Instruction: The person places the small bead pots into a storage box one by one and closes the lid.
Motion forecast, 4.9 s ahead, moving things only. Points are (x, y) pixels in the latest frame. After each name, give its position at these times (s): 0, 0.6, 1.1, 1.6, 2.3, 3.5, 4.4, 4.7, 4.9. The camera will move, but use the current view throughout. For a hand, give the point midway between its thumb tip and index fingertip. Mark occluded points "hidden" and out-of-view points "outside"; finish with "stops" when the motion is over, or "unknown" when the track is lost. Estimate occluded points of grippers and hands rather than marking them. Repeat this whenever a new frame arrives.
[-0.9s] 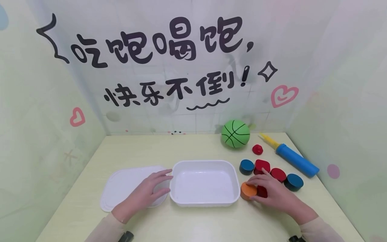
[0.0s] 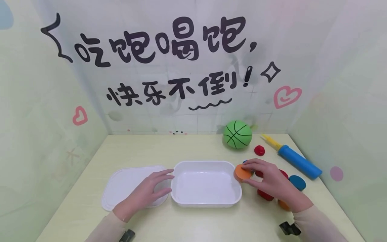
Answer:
orange round bead pot: (242, 173) (209, 175) (192, 174) (185, 177) stops
red square bead pot: (265, 194) (265, 194) (265, 194) (265, 194) (265, 194) (265, 194) (266, 187) stops
right hand: (244, 176) (209, 176) (191, 175) (184, 177) (185, 177) (244, 187) (271, 191) stops

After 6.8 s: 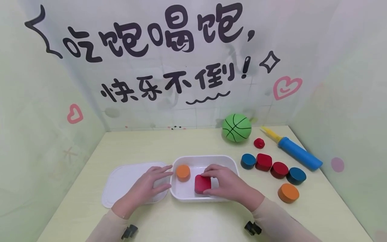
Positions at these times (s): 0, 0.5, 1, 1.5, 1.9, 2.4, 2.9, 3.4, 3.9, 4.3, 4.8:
red square bead pot: (203, 184) (189, 187) (184, 189) stops
orange round bead pot: (288, 193) (288, 193) (288, 193) (288, 193) (288, 193) (288, 193) (288, 193) (288, 193) (288, 193) (287, 191) (267, 180)
right hand: (203, 186) (188, 190) (183, 191) (187, 189) (206, 184) (238, 180) (269, 185) (287, 195) (288, 195) (287, 193) (267, 182)

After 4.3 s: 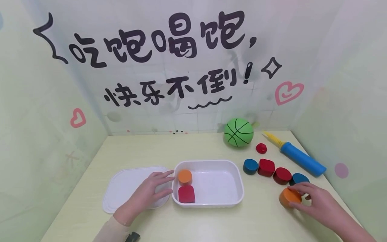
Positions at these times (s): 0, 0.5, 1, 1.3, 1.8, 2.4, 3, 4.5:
orange round bead pot: (290, 197) (271, 186) (248, 178) (229, 178) (211, 178) (203, 177) stops
right hand: (290, 199) (270, 187) (247, 182) (227, 181) (208, 181) (200, 179) (203, 178) (268, 173)

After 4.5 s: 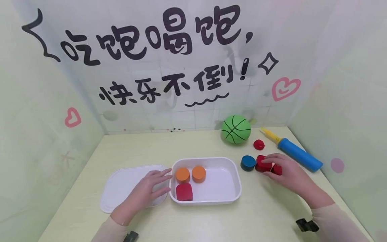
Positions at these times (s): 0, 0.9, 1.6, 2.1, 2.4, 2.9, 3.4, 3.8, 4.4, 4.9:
blue round bead pot: hidden (297, 178) (298, 177) (297, 170) (288, 169) (257, 174) (227, 178) (212, 186) (202, 191) (200, 191)
right hand: (265, 169) (295, 176) (300, 178) (298, 172) (288, 171) (258, 176) (227, 181) (211, 189) (200, 195) (199, 196)

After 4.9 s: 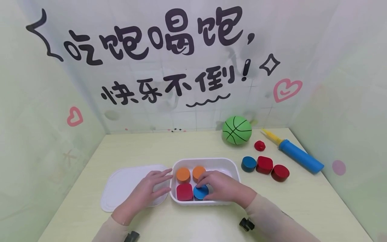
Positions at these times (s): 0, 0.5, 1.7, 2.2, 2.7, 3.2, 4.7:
red round bead pot: (280, 173) (280, 173) (280, 173) (280, 173) (281, 174) (282, 173) (220, 172)
right hand: (200, 196) (207, 190) (270, 170) (278, 172) (282, 175) (281, 175) (219, 175)

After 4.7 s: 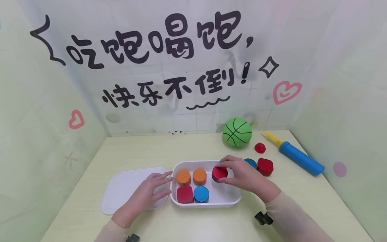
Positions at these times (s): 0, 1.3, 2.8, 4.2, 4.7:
red square bead pot: (265, 167) (265, 167) (265, 167) (253, 171) (234, 178)
right hand: (219, 177) (216, 176) (267, 167) (256, 172) (235, 180)

